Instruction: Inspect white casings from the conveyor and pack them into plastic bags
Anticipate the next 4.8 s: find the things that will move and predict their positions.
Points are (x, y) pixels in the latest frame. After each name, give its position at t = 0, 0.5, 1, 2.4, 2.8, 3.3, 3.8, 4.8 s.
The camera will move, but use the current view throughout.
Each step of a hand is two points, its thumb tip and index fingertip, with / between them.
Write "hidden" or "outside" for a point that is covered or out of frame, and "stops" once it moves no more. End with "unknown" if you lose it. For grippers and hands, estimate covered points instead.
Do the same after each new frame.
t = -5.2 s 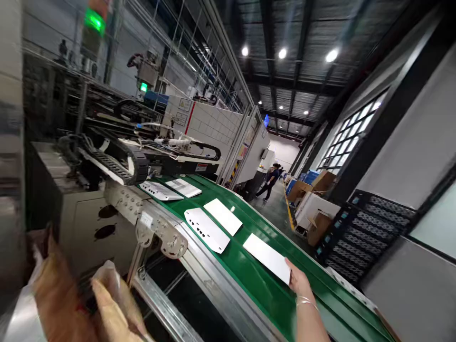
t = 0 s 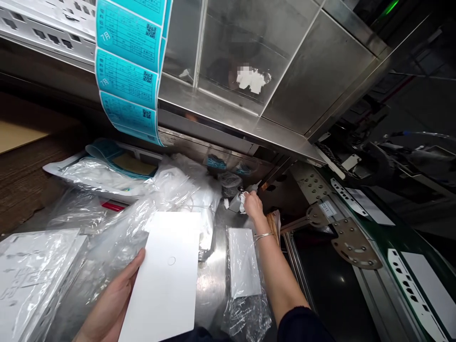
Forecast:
white plastic casing: (165, 276) (158, 296) (141, 326) outside (132, 304) (113, 321) (105, 326) (194, 275)
small white wiping cloth: (243, 201) (245, 205) (150, 332) outside (181, 319) (227, 249) (228, 227) (219, 227)
left hand: (153, 257)/(169, 255) (134, 269)/(157, 265) (118, 300)/(143, 290) (114, 314)/(144, 294) (90, 290)/(125, 276) (56, 304)/(111, 285) (49, 307)/(101, 283) outside/(189, 273)
right hand: (245, 200)/(242, 198) (248, 203)/(244, 199) (162, 338)/(140, 333) (171, 339)/(145, 333) (191, 339)/(162, 340) (233, 265)/(220, 252) (230, 234)/(226, 223) (197, 260)/(177, 260)

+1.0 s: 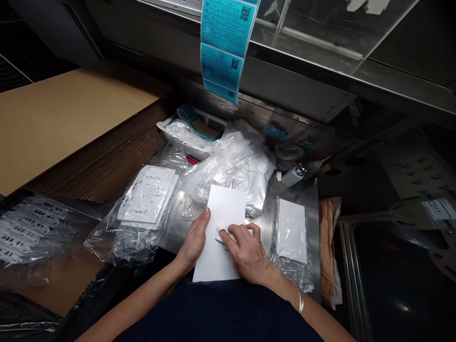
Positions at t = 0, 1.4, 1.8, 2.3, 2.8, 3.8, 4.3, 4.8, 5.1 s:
white plastic casing: (221, 231) (217, 241) (215, 216) (209, 218) (204, 220) (258, 214) (243, 209) (164, 190) (67, 208)
small white wiping cloth: (224, 237) (227, 245) (249, 236) (292, 202) (286, 190) (274, 189) stops
left hand: (210, 209)/(218, 212) (208, 215)/(220, 214) (195, 197)/(208, 199) (183, 195)/(205, 199) (180, 196)/(199, 196) (263, 271)/(257, 209) (241, 242)/(208, 187) (144, 177)/(167, 174) outside/(69, 175)
right hand: (234, 243)/(221, 233) (238, 247)/(223, 236) (257, 251)/(240, 240) (297, 216)/(286, 202) (287, 195)/(284, 186) (260, 205)/(241, 201) (262, 225)/(256, 210) (225, 216)/(223, 220) (196, 224)/(197, 222)

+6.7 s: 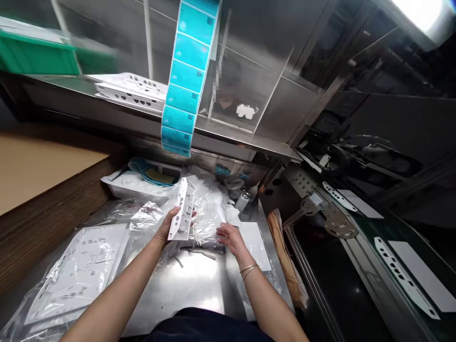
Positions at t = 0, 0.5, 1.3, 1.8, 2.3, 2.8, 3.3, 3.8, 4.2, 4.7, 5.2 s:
white plastic casing: (183, 209) (180, 213) (162, 243) (110, 281) (141, 260) (160, 251) (120, 224) (138, 210) (145, 210) (140, 216) (153, 223)
clear plastic bag: hidden (207, 221) (129, 242) (201, 200) (201, 266) (202, 229) (194, 225) (186, 221) (177, 216) (158, 224) (158, 224)
left hand: (182, 207)/(189, 203) (177, 211)/(185, 206) (195, 235)/(196, 217) (95, 281)/(158, 242) (114, 260)/(167, 241) (134, 251)/(166, 232) (72, 234)/(107, 203) (105, 213)/(136, 188) (110, 215)/(143, 192) (111, 224)/(144, 197) (132, 224)/(162, 201)
right hand: (221, 222)/(221, 224) (214, 217)/(217, 220) (85, 248)/(91, 240) (208, 174)/(222, 174) (186, 234)/(189, 239) (217, 216)/(214, 215) (239, 206)/(237, 206) (228, 201)/(229, 202) (193, 207)/(189, 203) (165, 221)/(160, 227) (220, 199)/(219, 201)

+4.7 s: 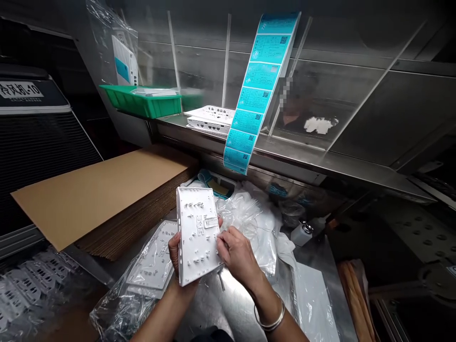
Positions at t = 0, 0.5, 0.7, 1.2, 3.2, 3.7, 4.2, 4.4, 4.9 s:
white plastic casing: (198, 234) (205, 244) (211, 248) hidden (321, 296) (322, 309) stops
white plastic casing: hidden hidden hidden hidden hidden hidden outside (278, 297) (236, 268)
clear plastic bag: (210, 245) (210, 246) (219, 248) (196, 277) (324, 330) (327, 336) stops
left hand: (178, 234)/(203, 213) (191, 237)/(217, 220) (193, 243)/(219, 229) unknown
right hand: (216, 242)/(212, 246) (274, 227)/(272, 228) (246, 228)/(241, 232) (239, 240)/(238, 246) (308, 298)/(309, 281) unknown

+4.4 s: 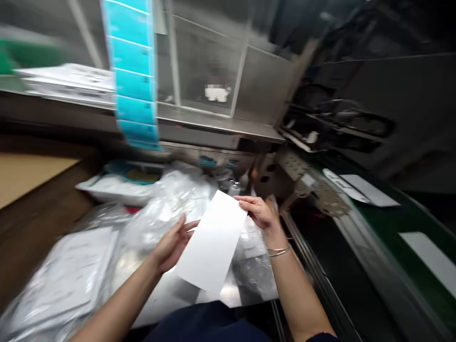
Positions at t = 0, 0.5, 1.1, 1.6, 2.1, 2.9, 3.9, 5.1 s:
white plastic casing: (212, 241) (175, 241) (179, 234) (178, 235) (195, 236) (147, 234) (120, 240) outside
left hand: (189, 216)/(206, 221) (142, 229)/(161, 228) (146, 221)/(160, 222) (147, 221)/(162, 220) (200, 271)/(183, 228) (149, 231)/(126, 222) (40, 250)/(123, 216) unknown
right hand: (243, 203)/(237, 197) (190, 215)/(190, 220) (193, 229)/(189, 230) (202, 215)/(204, 209) unknown

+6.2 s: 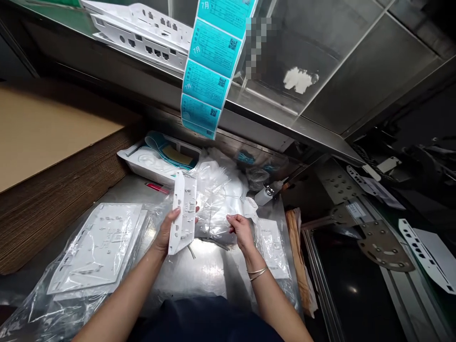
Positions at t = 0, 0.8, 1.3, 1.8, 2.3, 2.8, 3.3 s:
white plastic casing: (183, 213) (216, 227) (154, 291) (140, 316) (143, 334) (99, 339) (104, 240)
clear plastic bag: (217, 219) (175, 219) (206, 292) (201, 254) (151, 308) outside (87, 280)
left hand: (183, 209)/(192, 201) (213, 258)/(214, 220) (106, 340)/(167, 236) (108, 337)/(170, 272) (120, 294)/(180, 273) (57, 315)/(128, 269) (121, 256)/(98, 233)
right hand: (229, 217)/(230, 222) (170, 203)/(170, 205) (205, 249)/(211, 245) (222, 234)/(221, 237) (175, 288)/(164, 279) unknown

